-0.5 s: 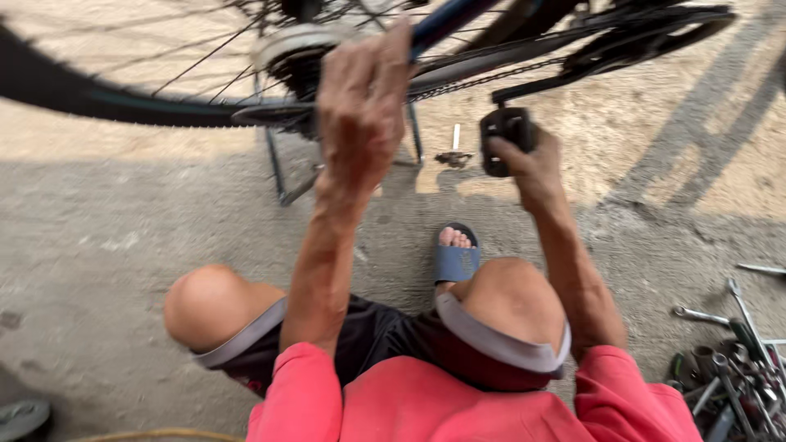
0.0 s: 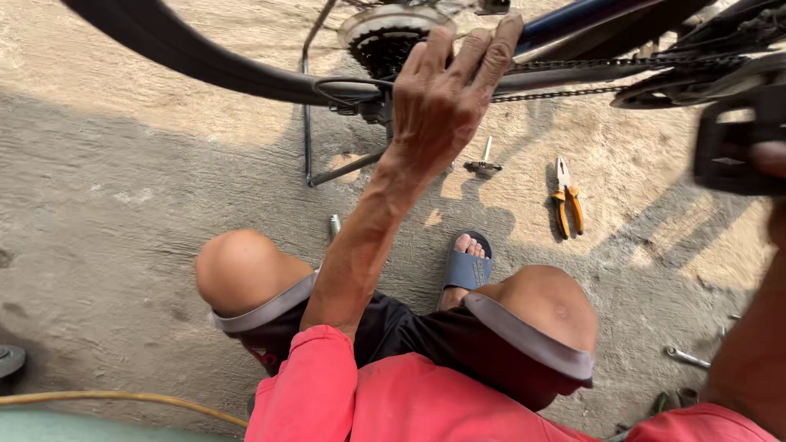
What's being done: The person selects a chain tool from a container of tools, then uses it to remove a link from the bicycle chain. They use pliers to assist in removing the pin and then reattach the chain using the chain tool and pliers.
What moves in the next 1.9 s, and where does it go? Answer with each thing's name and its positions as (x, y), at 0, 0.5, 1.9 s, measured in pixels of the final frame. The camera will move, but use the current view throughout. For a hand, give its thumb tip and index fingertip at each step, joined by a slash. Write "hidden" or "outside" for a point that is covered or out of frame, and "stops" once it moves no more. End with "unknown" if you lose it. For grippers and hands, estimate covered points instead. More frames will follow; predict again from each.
black bicycle pedal and crank: (741, 141) (727, 152) hidden
right hand: (726, 178)/(750, 155) (713, 158)/(722, 163) unknown

